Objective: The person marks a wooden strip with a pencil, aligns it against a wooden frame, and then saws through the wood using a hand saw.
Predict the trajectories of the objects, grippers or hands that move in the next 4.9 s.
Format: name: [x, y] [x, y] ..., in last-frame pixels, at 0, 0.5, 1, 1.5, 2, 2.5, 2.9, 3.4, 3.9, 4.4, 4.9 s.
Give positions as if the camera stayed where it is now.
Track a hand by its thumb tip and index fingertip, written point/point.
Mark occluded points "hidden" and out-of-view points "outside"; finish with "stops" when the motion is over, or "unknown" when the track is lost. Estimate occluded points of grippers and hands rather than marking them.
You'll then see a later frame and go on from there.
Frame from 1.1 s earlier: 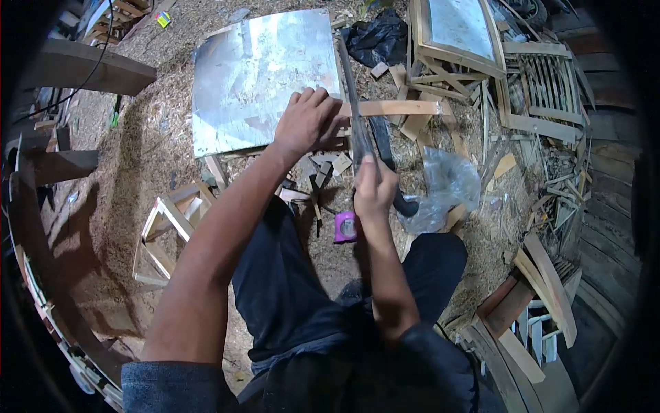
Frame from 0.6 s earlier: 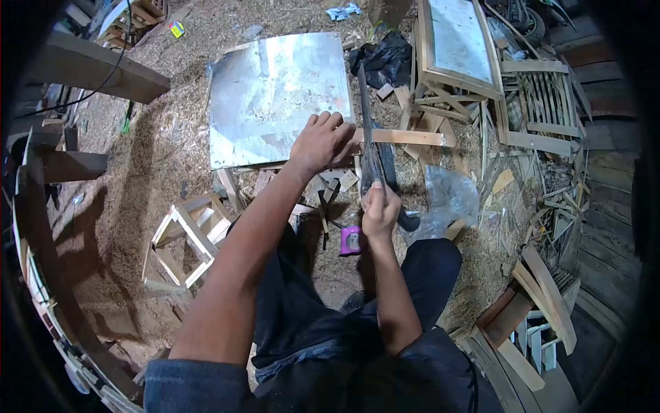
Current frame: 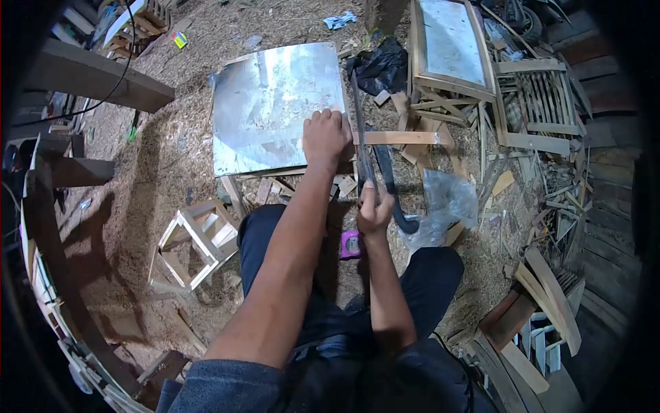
hand saw: [364, 153] [363, 150] [366, 182] [365, 147] [366, 156] [357, 166] [355, 164] [358, 189] [359, 162] [359, 193] [358, 162]
left hand: [344, 120]/[337, 124] [342, 122]/[335, 124] [345, 119]/[338, 124] [345, 122]/[337, 123] [350, 150]/[348, 136] [342, 157]/[345, 145] stops
right hand: [369, 182]/[361, 192] [372, 195]/[364, 210] [375, 219]/[368, 236] [375, 180]/[365, 198] [374, 180]/[367, 200] [362, 192]/[356, 210] [363, 189]/[357, 211] [365, 226]/[353, 238] [365, 213]/[356, 225] [365, 238]/[352, 250] [363, 197]/[353, 209]

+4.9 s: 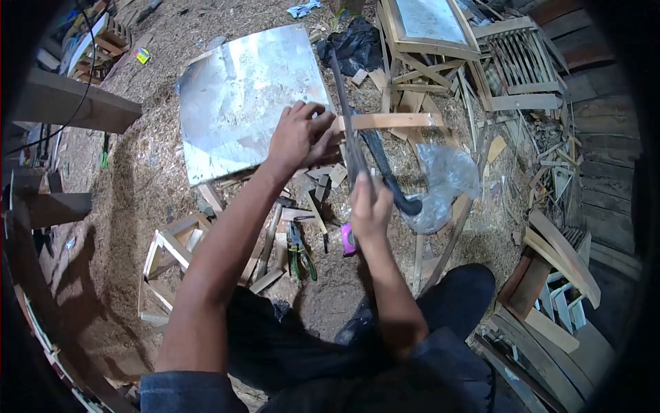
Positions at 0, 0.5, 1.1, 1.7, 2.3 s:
hand saw: [351, 136] [359, 174] [355, 152] [356, 161] [352, 135]
right hand: [363, 175]/[353, 192] [373, 226]/[362, 243] [372, 199]/[364, 218] [367, 201]/[361, 220] [366, 179]/[355, 194]

